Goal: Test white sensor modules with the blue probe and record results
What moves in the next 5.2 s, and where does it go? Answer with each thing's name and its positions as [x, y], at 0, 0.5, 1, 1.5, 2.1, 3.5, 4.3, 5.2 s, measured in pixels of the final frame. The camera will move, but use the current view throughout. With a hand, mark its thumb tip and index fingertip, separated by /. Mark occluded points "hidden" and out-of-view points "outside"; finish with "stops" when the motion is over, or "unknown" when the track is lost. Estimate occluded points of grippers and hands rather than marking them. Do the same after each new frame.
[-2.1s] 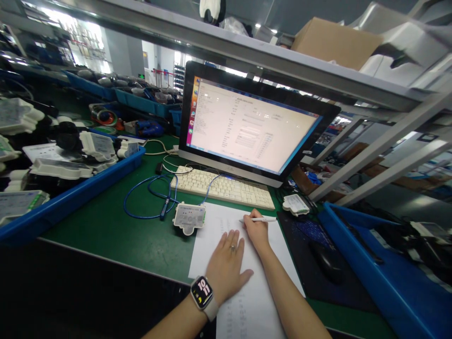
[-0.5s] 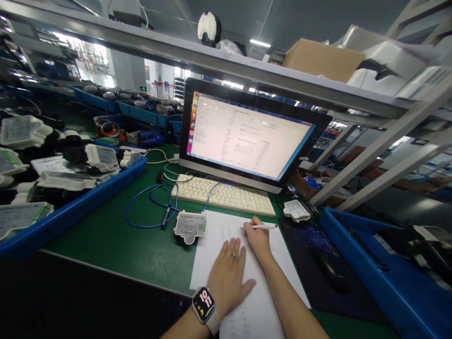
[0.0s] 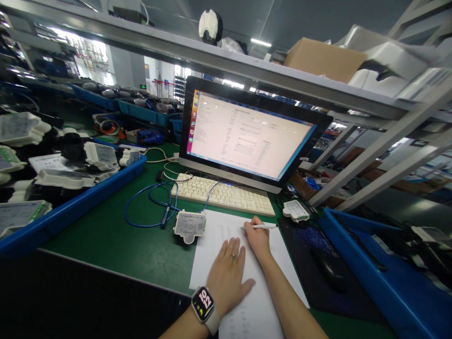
white pen: [261, 226] [260, 226] [260, 226] [260, 227] [261, 227] [262, 226] [262, 227] [272, 230]
right hand: [248, 224]/[252, 230] [248, 224]/[253, 230] [248, 224]/[252, 231] [248, 224]/[252, 231] [249, 224]/[253, 230] [249, 224]/[253, 230] [250, 224]/[255, 230] [261, 218]/[259, 222]

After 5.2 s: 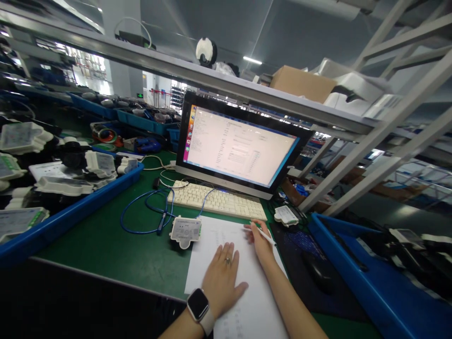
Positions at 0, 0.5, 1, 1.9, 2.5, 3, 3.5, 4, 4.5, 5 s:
white pen: [264, 234] [261, 267] [254, 267] [254, 268] [255, 265] [254, 230] [260, 228] [257, 230] stops
printed paper record sheet: [242, 281] [242, 281] [240, 278] [238, 266] [237, 259] [237, 258] [236, 280] [233, 286] stops
right hand: [253, 223]/[252, 227] [250, 259]/[246, 244] [245, 258]/[241, 248] [245, 258]/[241, 249] [248, 259]/[242, 248] [243, 224]/[236, 223] [246, 224]/[246, 227] [244, 228]/[247, 234] stops

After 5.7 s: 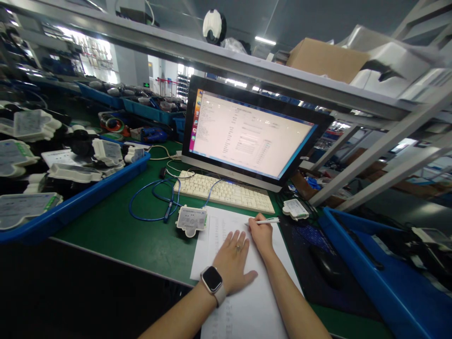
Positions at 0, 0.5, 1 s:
white pen: [263, 221] [284, 250] [268, 265]
printed paper record sheet: [237, 275] [241, 277] [246, 278]
right hand: [251, 220]/[255, 227] [270, 234]/[266, 230] [259, 254]/[255, 237]

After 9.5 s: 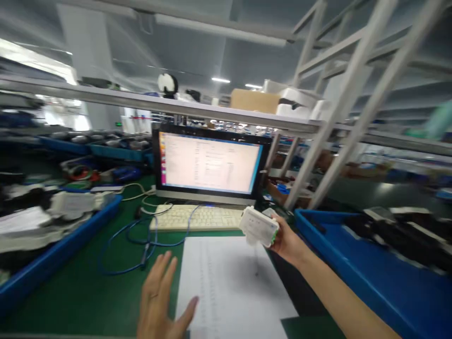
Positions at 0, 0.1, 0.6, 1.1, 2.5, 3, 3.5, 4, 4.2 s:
white sensor module: [258, 227] [215, 248] [157, 267] [161, 265] [167, 260] [167, 259] [161, 262] stops
blue probe with cable: [131, 245] [131, 245] [123, 248] [123, 250] [124, 253] [122, 255] [120, 250] [125, 247] [125, 247]
left hand: [189, 297]/[172, 264] [195, 293]/[169, 256] [154, 279]/[143, 267] [155, 278]/[144, 264] [168, 280]/[148, 260] [169, 279]/[147, 260] [157, 280]/[144, 262] [160, 274]/[144, 261] [159, 274]/[145, 260]
right hand: [268, 214]/[263, 225] [225, 231]/[222, 243] [165, 256]/[167, 247] [161, 263]/[167, 249] unknown

